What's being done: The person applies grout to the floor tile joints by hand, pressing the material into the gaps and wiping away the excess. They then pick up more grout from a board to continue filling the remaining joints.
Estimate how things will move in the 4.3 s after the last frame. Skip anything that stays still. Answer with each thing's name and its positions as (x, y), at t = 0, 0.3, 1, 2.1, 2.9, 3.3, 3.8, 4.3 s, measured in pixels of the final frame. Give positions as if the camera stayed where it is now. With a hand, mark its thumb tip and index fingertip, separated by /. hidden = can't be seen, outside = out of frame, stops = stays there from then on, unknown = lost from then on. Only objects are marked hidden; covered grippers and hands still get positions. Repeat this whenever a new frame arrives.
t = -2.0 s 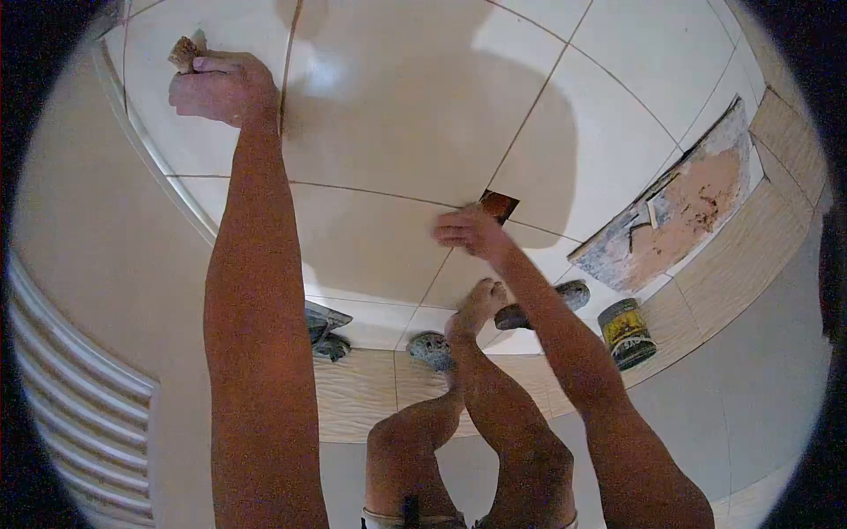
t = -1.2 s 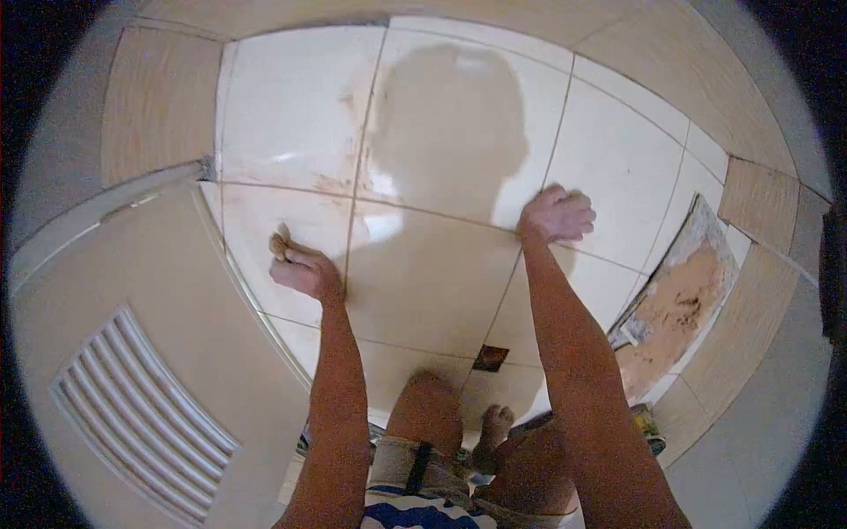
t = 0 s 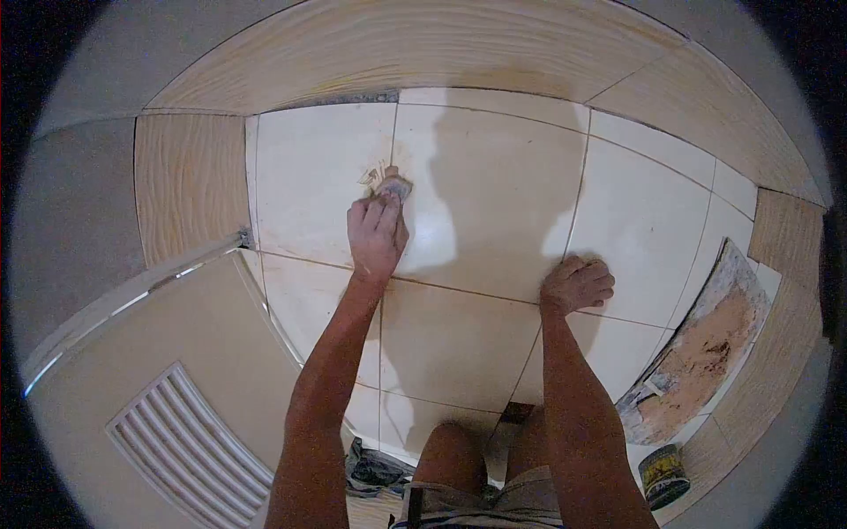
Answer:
small grout-covered rubber spreader: (393, 188) (394, 169) (377, 164) (396, 110) (398, 110) (389, 206) (392, 266) (391, 265)
left hand: (393, 209)/(395, 191) (395, 189)/(396, 174) (383, 162)/(373, 152) (395, 134)/(397, 120) (392, 132)/(392, 113) (384, 223)/(394, 207) (374, 269)/(393, 255) (380, 270)/(394, 254)

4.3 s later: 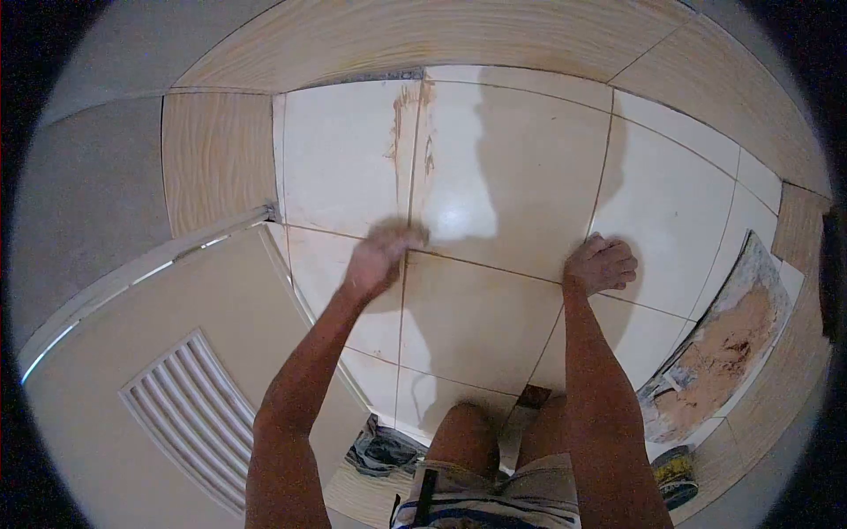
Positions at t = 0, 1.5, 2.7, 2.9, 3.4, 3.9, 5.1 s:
small grout-covered rubber spreader: (414, 237) (440, 107) (414, 207) (407, 245) (414, 240) (418, 267) (400, 245)
left hand: (403, 242)/(418, 225) (426, 129)/(444, 111) (404, 225)/(414, 206) (394, 251)/(408, 235) (400, 249)/(416, 234) (409, 280)/(419, 265) (394, 256)/(390, 239)
right hand: (600, 237)/(618, 245) (600, 237)/(615, 248) (601, 237)/(614, 243) (600, 237)/(616, 244) (599, 238)/(613, 244) (580, 278)/(592, 271) (581, 277)/(594, 271)

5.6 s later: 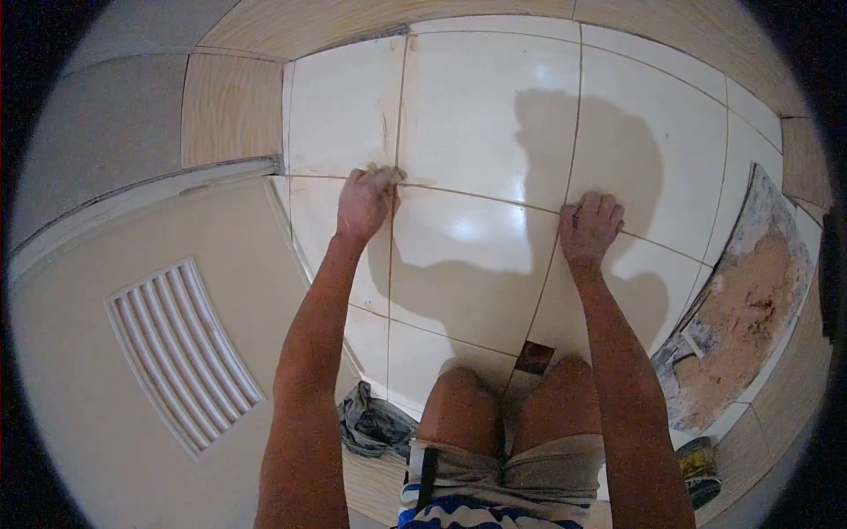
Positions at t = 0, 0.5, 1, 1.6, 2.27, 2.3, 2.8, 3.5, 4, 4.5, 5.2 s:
small grout-covered rubber spreader: (388, 177) (375, 181) (342, 183) (380, 163) (310, 179) (301, 180) (279, 155) (292, 64) (292, 72) (289, 66) (300, 67)
left hand: (389, 189)/(393, 175) (381, 184)/(378, 171) (351, 189)/(344, 177) (377, 169)/(380, 152) (315, 174)/(318, 165) (303, 174)/(305, 167) (280, 161)/(278, 156) (298, 69)/(294, 62) (297, 83)/(296, 79) (291, 69)/(291, 64) (304, 79)/(303, 74)
right hand: (574, 206)/(588, 197) (573, 207)/(589, 197) (574, 206)/(585, 201) (574, 206)/(585, 195) (576, 206)/(584, 197) (575, 206)/(584, 198) (504, 148)/(518, 141) (502, 150)/(525, 148) (512, 160)/(527, 153) stops

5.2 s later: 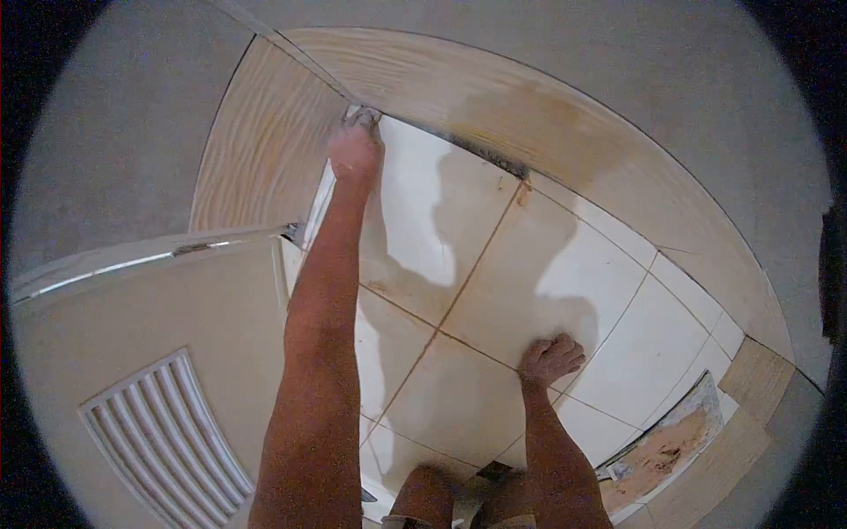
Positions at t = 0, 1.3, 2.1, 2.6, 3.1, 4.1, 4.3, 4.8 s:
small grout-covered rubber spreader: (367, 118) (333, 163) (335, 204) (324, 215) (317, 234) (321, 244) (301, 213) (301, 251)
left hand: (366, 138)/(366, 129) (338, 162)/(331, 159) (331, 213)/(326, 210) (314, 220)/(312, 211) (313, 231)/(306, 223) (320, 253)/(319, 244) (304, 228)/(300, 214) (306, 261)/(304, 250)

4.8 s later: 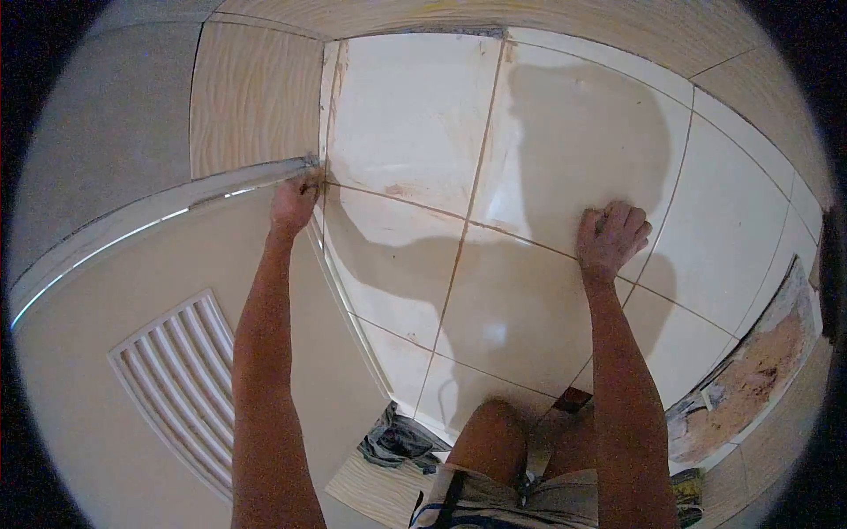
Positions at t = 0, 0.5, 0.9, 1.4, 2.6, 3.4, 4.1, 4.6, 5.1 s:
small grout-covered rubber spreader: (314, 180) (308, 168) (329, 148) (311, 170) (331, 148) (327, 186) (311, 100) (320, 75) (331, 55)
left hand: (319, 188)/(317, 179) (310, 178)/(311, 177) (333, 157)/(327, 146) (310, 184)/(308, 174) (330, 162)/(331, 145) (332, 193)/(325, 182) (317, 116)/(311, 113) (323, 87)/(319, 76) (332, 67)/(328, 54)

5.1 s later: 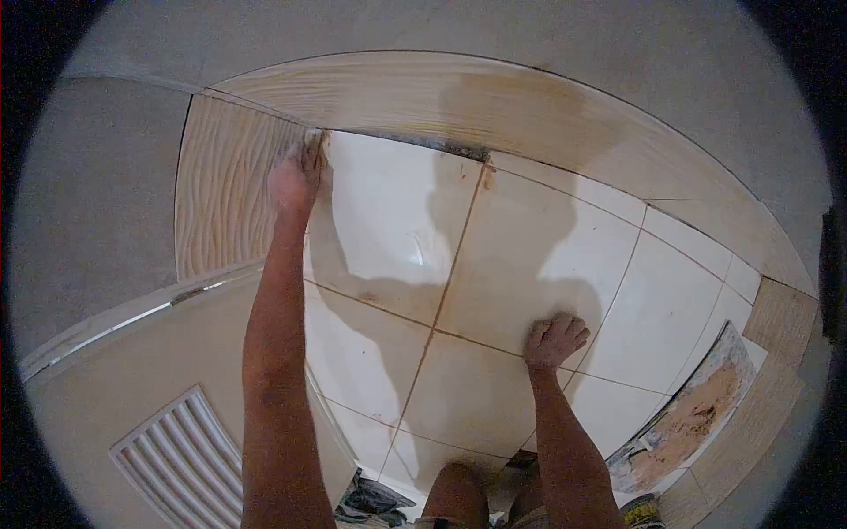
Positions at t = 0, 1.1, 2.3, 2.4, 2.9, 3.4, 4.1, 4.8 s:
small grout-covered rubber spreader: (314, 147) (313, 162) (313, 143) (328, 138) (320, 145) (288, 272) (363, 329) (504, 354)
left hand: (314, 161)/(310, 144) (310, 175)/(313, 161) (315, 153)/(311, 150) (334, 148)/(329, 144) (325, 147)/(324, 136) (288, 281)/(287, 272) (364, 341)/(359, 323) (493, 367)/(504, 357)
right hand: (544, 323)/(558, 315) (544, 321)/(561, 314) (542, 321)/(559, 314) (541, 322)/(557, 315) (544, 323)/(557, 316) (545, 320)/(559, 315) (556, 311)/(570, 305) (645, 399)/(652, 398)

